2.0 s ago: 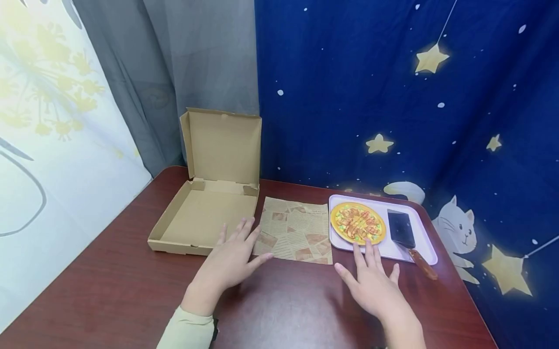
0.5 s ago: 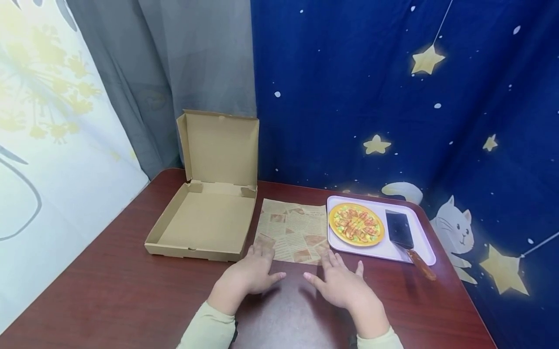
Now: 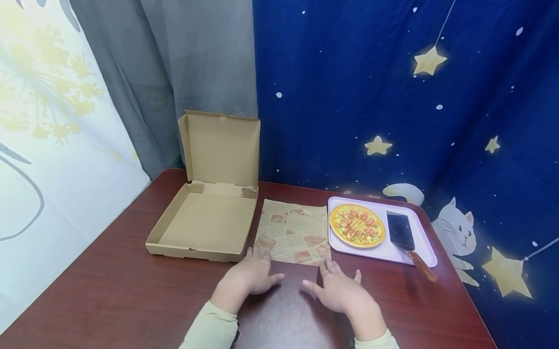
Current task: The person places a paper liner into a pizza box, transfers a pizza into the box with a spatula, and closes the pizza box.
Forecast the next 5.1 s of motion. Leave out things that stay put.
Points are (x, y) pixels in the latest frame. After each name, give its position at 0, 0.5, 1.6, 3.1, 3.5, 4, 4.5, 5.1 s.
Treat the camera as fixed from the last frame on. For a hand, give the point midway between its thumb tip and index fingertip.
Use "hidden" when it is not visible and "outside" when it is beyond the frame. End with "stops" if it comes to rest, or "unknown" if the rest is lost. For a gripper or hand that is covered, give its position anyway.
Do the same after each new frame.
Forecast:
printed brown paper liner: (293, 232) (293, 232) (294, 231) (296, 232) (297, 230) (299, 226) (295, 226) (276, 224)
left hand: (270, 264) (268, 265) (269, 260) (270, 233) (271, 230) (276, 226) (269, 222) (241, 221)

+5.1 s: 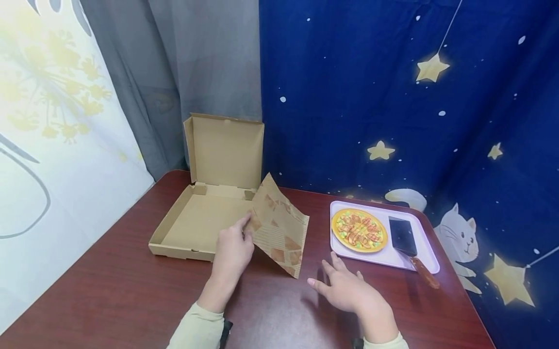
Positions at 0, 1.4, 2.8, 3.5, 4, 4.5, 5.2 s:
printed brown paper liner: (278, 226) (250, 224) (231, 218) (222, 218) (217, 220) (214, 222) (213, 222)
left hand: (244, 223) (211, 224) (186, 224) (177, 223) (173, 224) (170, 223) (187, 208)

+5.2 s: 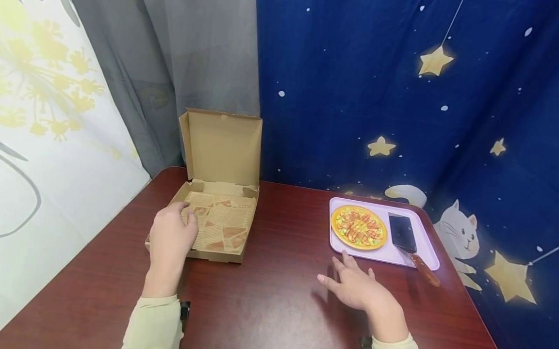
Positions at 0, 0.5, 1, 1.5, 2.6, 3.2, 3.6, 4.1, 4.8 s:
left hand: (183, 207) (232, 216) (269, 224) (273, 231) (269, 237) (270, 237) unknown
right hand: (320, 269) (323, 258) (327, 243) (333, 247) unknown

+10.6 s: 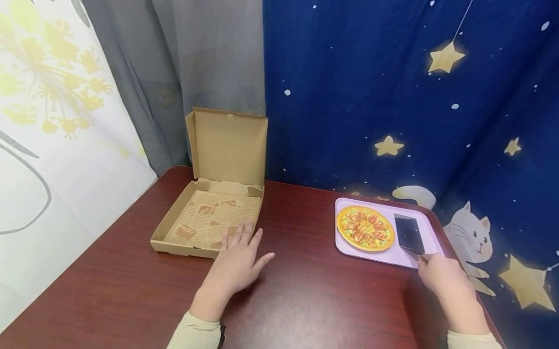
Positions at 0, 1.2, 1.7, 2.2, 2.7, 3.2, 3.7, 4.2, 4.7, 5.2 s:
metal spatula with wooden handle: (415, 251) (420, 249) (417, 245) (403, 258) (402, 277) (406, 294) (406, 295) (403, 289) (401, 288) (397, 286)
right hand: (419, 262) (425, 258) (424, 253) (416, 271) (415, 296) (419, 322) (418, 321) (415, 313) (412, 312) (408, 310)

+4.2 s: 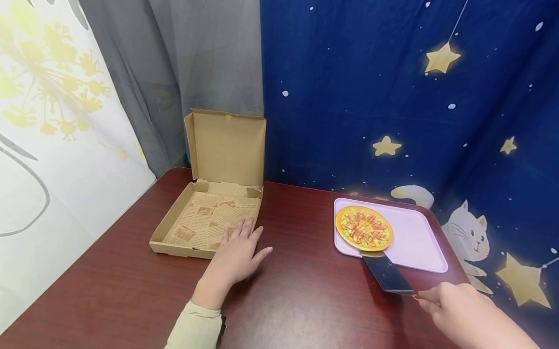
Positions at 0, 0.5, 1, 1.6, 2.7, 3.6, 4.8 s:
metal spatula with wooden handle: (402, 288) (399, 287) (395, 285) (391, 283) (388, 281) (381, 271) (379, 264)
right hand: (413, 311) (411, 310) (407, 308) (400, 303) (396, 300) (389, 292) (385, 286)

